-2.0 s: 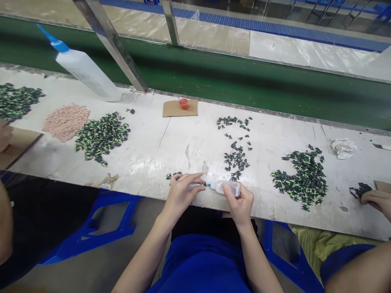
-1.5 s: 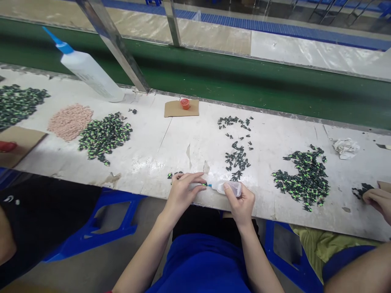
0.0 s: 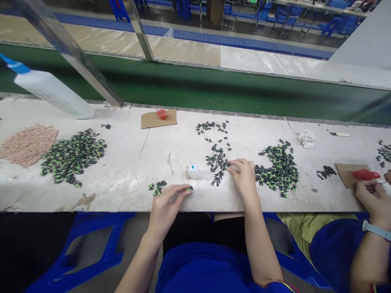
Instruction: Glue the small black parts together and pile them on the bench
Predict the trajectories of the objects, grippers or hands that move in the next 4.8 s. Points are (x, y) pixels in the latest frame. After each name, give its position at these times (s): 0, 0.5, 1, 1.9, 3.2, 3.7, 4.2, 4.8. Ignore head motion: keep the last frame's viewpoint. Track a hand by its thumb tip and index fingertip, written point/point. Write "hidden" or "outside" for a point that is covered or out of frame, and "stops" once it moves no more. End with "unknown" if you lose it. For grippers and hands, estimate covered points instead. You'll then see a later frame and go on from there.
small glue bottle with blue tip: (194, 171) (194, 171) (194, 171) (194, 171) (194, 171) (194, 171) (202, 171) (208, 184)
small black and green part: (190, 188) (201, 191) (203, 186) (206, 188) (213, 190) hidden hidden hidden
small black and green part: hidden hidden hidden hidden hidden (162, 181) (173, 185) (186, 189)
left hand: (188, 191)/(190, 189) (201, 193)/(202, 189) (201, 188)/(205, 183) (204, 192)/(206, 187) (206, 194)/(210, 182) (162, 180)/(166, 177) (187, 187)/(192, 186) (184, 190)/(185, 186)
right hand: (230, 166)/(226, 165) (232, 158)/(228, 163) (218, 185)/(211, 184) (209, 193)/(207, 184) (217, 192)/(215, 192) (228, 174)/(237, 163) (199, 181)/(205, 174) (206, 182)/(208, 182)

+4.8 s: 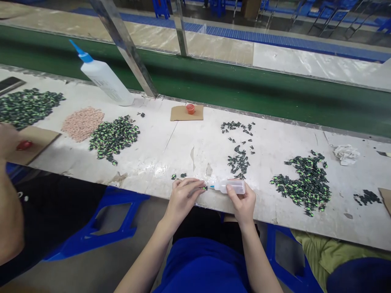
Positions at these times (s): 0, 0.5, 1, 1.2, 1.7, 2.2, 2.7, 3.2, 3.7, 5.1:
small glue bottle with blue tip: (231, 187) (227, 188) (228, 187) (227, 188) (229, 188) (214, 170) stops
small black and green part: (205, 187) (206, 188) (206, 188) (206, 188) (205, 188) (206, 188) (208, 188) (222, 190) (222, 192) (274, 184)
tiny black part: hidden hidden hidden hidden hidden hidden hidden (239, 182) (225, 191) (275, 185)
left hand: (203, 187)/(205, 184) (203, 187)/(205, 186) (203, 187)/(205, 186) (202, 187)/(205, 187) (202, 187)/(205, 187) (202, 187)/(206, 187) (204, 191)/(210, 189) (219, 192)/(222, 188) (219, 192)/(224, 191) (192, 184)/(196, 179)
right hand: (227, 185)/(229, 185) (225, 184)/(225, 191) (226, 184)/(225, 191) (225, 184)/(225, 192) (227, 184)/(227, 192) (206, 175)/(223, 172) (247, 178)/(246, 179) (241, 182)/(236, 181) (228, 193)/(221, 190) (278, 188)/(274, 184)

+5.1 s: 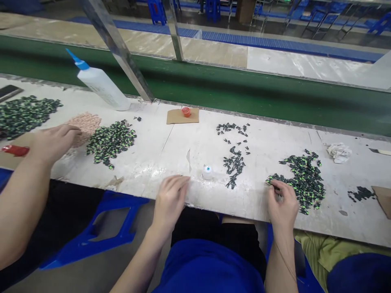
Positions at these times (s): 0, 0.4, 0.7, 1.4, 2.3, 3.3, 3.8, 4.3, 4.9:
small glue bottle with blue tip: (208, 173) (208, 172) (221, 181) (227, 188) (225, 189) (207, 171) stops
small black and green part: hidden hidden hidden (204, 186) (204, 185) (204, 188) (212, 191) (223, 186) (222, 187)
tiny black part: hidden hidden hidden hidden hidden hidden (233, 184) (229, 186) (224, 187)
left hand: (187, 185)/(192, 180) (190, 180)/(195, 179) (202, 184)/(205, 185) (201, 185)/(202, 182) (201, 185)/(202, 183) (201, 187)/(204, 186) (209, 192)/(211, 193) (221, 189)/(223, 186) (220, 192)/(223, 186)
right hand: (273, 187)/(269, 183) (201, 181)/(210, 167) (211, 182)/(216, 173) (227, 187)/(229, 193) (225, 187)/(229, 196) (209, 179)/(218, 168) (235, 179)/(229, 183) (234, 184)/(229, 179) (226, 193)/(221, 185)

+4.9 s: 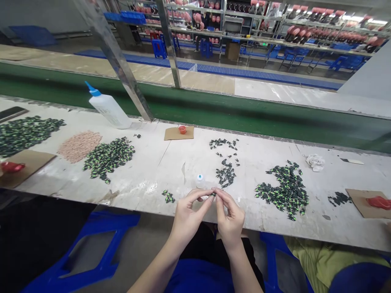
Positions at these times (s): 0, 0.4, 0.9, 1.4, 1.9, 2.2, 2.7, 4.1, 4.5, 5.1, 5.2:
small glue bottle with blue tip: (200, 180) (200, 180) (200, 180) (200, 180) (200, 180) (200, 179) (228, 193) (221, 197) (231, 192) (202, 181) (202, 181)
small black and green part: (213, 194) (215, 197) (216, 199) (221, 204) hidden hidden hidden hidden hidden hidden hidden
tiny black part: (215, 194) (216, 197) (219, 200) (223, 204) hidden hidden hidden hidden hidden hidden hidden
small black and green part: hidden hidden hidden hidden hidden (179, 190) (200, 197) (202, 197) (202, 197) (193, 195) (194, 196)
left hand: (212, 198)/(214, 193) (213, 201)/(213, 194) (213, 203)/(214, 196) (219, 208)/(218, 194) (164, 192)/(173, 192) (174, 189)/(182, 188) (197, 197)/(203, 196) (198, 197)/(199, 195) (199, 197)/(200, 195) (190, 195)/(193, 195) (191, 196)/(193, 196)
right hand: (217, 198)/(213, 192) (218, 201)/(211, 197) (220, 203)/(216, 203) (226, 206)/(221, 205) (233, 188)/(239, 178) (198, 185)/(202, 177) (230, 194)/(227, 190) (221, 195)/(223, 204) (228, 194)/(231, 192) (212, 189)/(218, 177) (226, 189)/(225, 183)

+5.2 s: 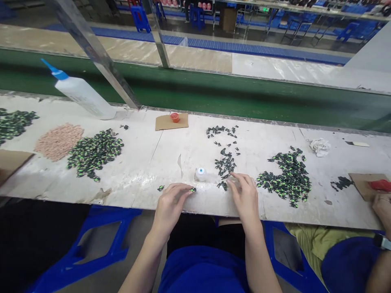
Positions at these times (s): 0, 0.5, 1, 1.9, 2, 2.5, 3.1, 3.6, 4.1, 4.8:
small glue bottle with blue tip: (201, 174) (201, 174) (201, 174) (201, 174) (201, 174) (201, 174) (201, 174) (223, 178) (231, 195) (226, 194)
small black and green part: (193, 190) (206, 194) (210, 194) (214, 201) (216, 202) (219, 202) hidden hidden hidden hidden
tiny black part: hidden (225, 184) (213, 194) (216, 201) (218, 202) (221, 203) hidden hidden hidden hidden
left hand: (190, 190)/(193, 190) (202, 195)/(206, 193) (205, 195)/(210, 192) (209, 198)/(217, 200) (209, 199)/(218, 201) (215, 203)/(224, 197) (160, 186)/(166, 184) (196, 193)/(199, 194) (201, 197)/(205, 195) (203, 196)/(204, 194)
right hand: (227, 181)/(226, 174) (227, 182)/(227, 184) (215, 197)/(209, 188) (216, 202)/(212, 203) (217, 204)/(214, 207) (222, 204)/(221, 207) (207, 183)/(216, 168) (219, 187)/(225, 182) (233, 191)/(233, 195) (228, 190)/(230, 200)

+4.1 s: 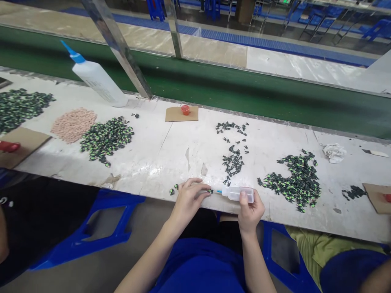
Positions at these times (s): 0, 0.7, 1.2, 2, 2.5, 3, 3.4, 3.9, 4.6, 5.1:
small glue bottle with blue tip: (238, 194) (234, 193) (234, 193) (246, 177) (202, 171) stops
small black and green part: (211, 191) (211, 191) (211, 191) (210, 192) (194, 197) (210, 194) (218, 193) (219, 192) (227, 197) (225, 198)
tiny black part: hidden hidden hidden hidden hidden (225, 183) (220, 194) (221, 192) (229, 198) (227, 199)
left hand: (207, 193)/(210, 190) (208, 191)/(209, 190) (209, 190)/(209, 190) (207, 191)/(208, 191) (193, 198)/(193, 194) (208, 195)/(212, 195) (217, 195)/(216, 189) (221, 195)/(219, 187) (219, 197)/(222, 180) (222, 201)/(225, 182)
right hand: (241, 190)/(239, 194) (236, 188)/(236, 199) (237, 189)/(237, 200) (242, 183)/(247, 183) (197, 181)/(205, 163) (227, 183)/(224, 184) (224, 195)/(219, 193) (224, 196)/(219, 195) (228, 201)/(223, 197) (228, 202)/(224, 200)

